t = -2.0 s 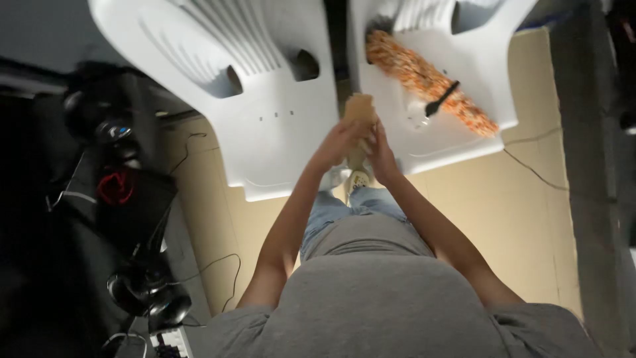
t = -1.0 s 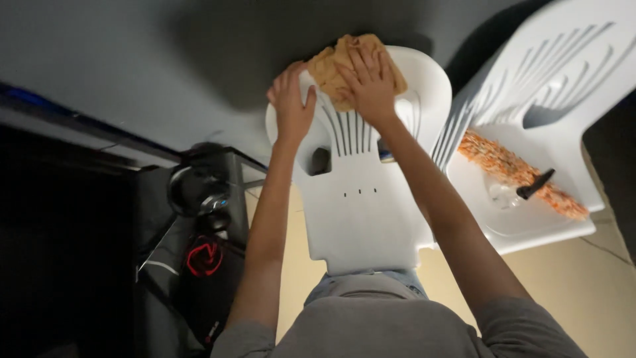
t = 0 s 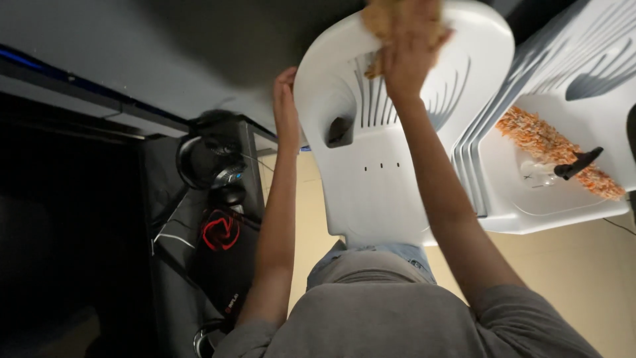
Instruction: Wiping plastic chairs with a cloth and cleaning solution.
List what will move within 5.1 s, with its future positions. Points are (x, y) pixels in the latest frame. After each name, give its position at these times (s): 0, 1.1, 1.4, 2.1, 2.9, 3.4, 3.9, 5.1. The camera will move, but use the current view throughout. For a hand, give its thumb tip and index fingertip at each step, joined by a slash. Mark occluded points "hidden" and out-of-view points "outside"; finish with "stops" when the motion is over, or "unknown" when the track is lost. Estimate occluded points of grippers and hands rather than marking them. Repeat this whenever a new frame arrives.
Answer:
tan cleaning cloth: (399, 24) (334, 148) (340, 151) (386, 166) (414, 159) (413, 168) (415, 166) (391, 192)
left hand: (285, 83)/(292, 68) (318, 149)/(315, 139) (318, 154)/(317, 142) (330, 183)/(327, 174) (371, 210)/(365, 196) (370, 204)/(361, 193) (365, 199)/(358, 191) (382, 216)/(372, 207)
right hand: (382, 42)/(389, 11) (332, 169)/(329, 146) (346, 175)/(338, 150) (382, 185)/(379, 168) (403, 170)/(407, 151) (403, 178)/(408, 160) (409, 174)/(411, 160) (385, 206)/(378, 187)

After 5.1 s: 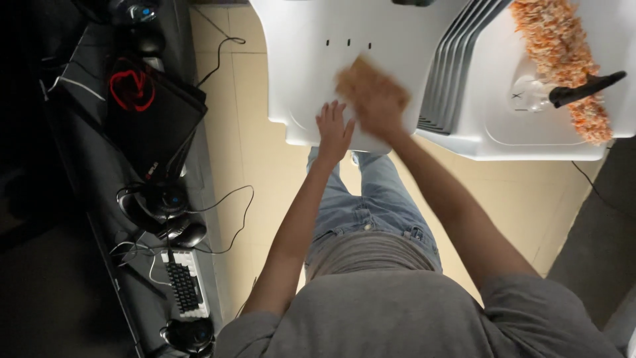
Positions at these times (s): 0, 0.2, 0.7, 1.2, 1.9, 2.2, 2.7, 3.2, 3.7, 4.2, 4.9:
tan cleaning cloth: (372, 87) (383, 108) outside outside outside outside outside outside outside outside (393, 37)
left hand: (354, 120)/(343, 105) (353, 114)/(340, 97) (359, 39)/(353, 13) outside outside outside outside outside outside (401, 27)/outside (346, 94)/(348, 65)
right hand: (359, 106)/(355, 77) (370, 133)/(357, 115) outside outside outside outside outside outside outside (436, 7)/outside (369, 66)/(373, 38)

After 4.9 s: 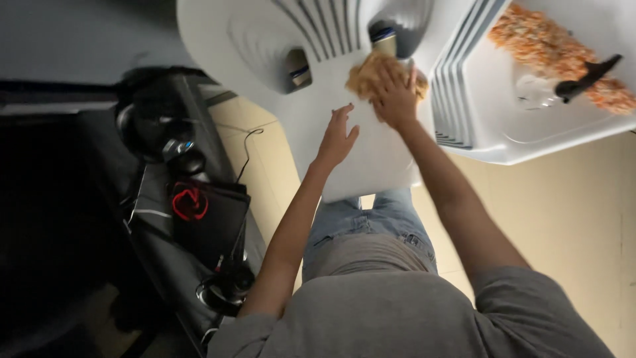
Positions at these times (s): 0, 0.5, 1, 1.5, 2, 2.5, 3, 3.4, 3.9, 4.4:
tan cleaning cloth: (383, 78) (356, 138) (421, 131) (467, 111) (452, 84) (439, 91) (429, 96) (427, 100) (435, 95) (445, 84)
white plastic chair: (342, 84) (342, 84) (342, 84) (372, 67) (374, 56) (366, 61) (363, 64) (359, 66) (357, 55) (347, 37)
left hand: (357, 128)/(352, 107) (327, 152)/(324, 138) (405, 145)/(408, 127) (425, 122)/(422, 113) (348, 128)/(332, 119) (334, 123)/(320, 124) (333, 123)/(316, 130) (328, 130)/(312, 137) (322, 128)/(312, 138) (312, 128)/(302, 131)
right hand: (371, 105)/(367, 84) (354, 155)/(340, 145) (421, 133)/(431, 118) (465, 112)/(467, 97) (450, 84)/(456, 71) (432, 93)/(450, 69) (423, 97)/(426, 91) (421, 103)/(423, 100) (429, 97)/(431, 94) (438, 88)/(436, 79)

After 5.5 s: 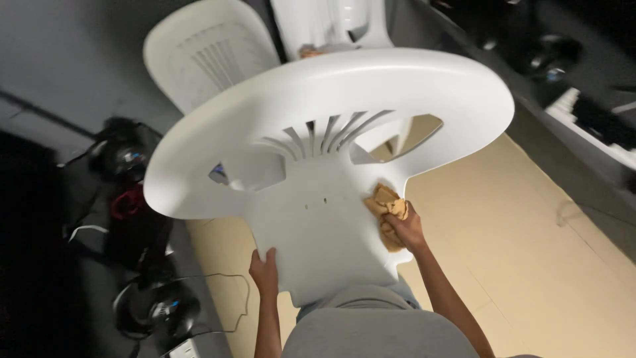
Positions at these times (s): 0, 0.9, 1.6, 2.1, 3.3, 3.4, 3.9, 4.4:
tan cleaning cloth: (389, 214) (448, 278) (450, 248) (436, 242) (478, 258) (474, 251) (432, 164) (416, 60)
white plastic chair: (322, 179) (412, 220) (419, 204) (407, 209) (561, 244) stops
left hand: (272, 249)/(266, 249) (341, 245)/(335, 240) (367, 205)/(357, 203) (363, 197)/(351, 188) (469, 249)/(465, 241) (469, 243)/(463, 232) (445, 191)/(433, 171) (416, 84)/(418, 64)
right hand: (385, 215)/(394, 203) (447, 280)/(457, 272) (448, 249)/(459, 248) (435, 247)/(451, 244) (495, 266)/(485, 252) (493, 258)/(486, 239) (462, 173)/(434, 168) (447, 46)/(419, 36)

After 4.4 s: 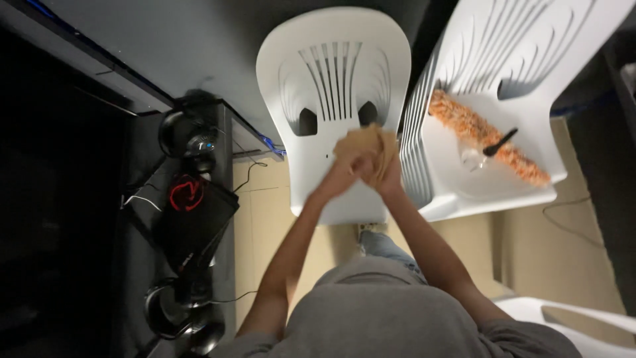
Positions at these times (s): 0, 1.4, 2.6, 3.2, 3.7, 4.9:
tan cleaning cloth: (368, 149) (367, 17) (286, 72) (310, 128) (287, 148) (356, 139)
left hand: (366, 166)/(369, 152) (257, 36)/(250, 16) (254, 101)/(263, 91) (291, 155)/(284, 147) (276, 151)/(273, 147) (309, 163)/(303, 152)
right hand: (391, 142)/(373, 131) (334, 37)/(338, 14) (271, 88)/(288, 69) (307, 153)/(307, 124) (280, 166)/(283, 148) (342, 150)/(346, 138)

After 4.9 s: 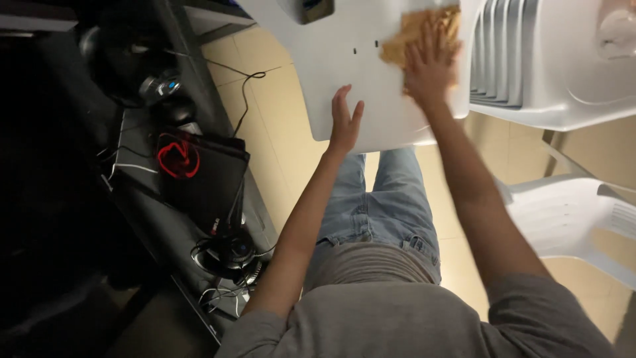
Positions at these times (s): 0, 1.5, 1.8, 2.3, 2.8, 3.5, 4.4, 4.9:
tan cleaning cloth: (422, 42) outside outside outside outside outside outside outside
left hand: (360, 103)/(347, 86) (388, 14)/outside outside outside outside outside outside outside
right hand: (401, 65)/(405, 42) outside outside outside outside outside outside outside

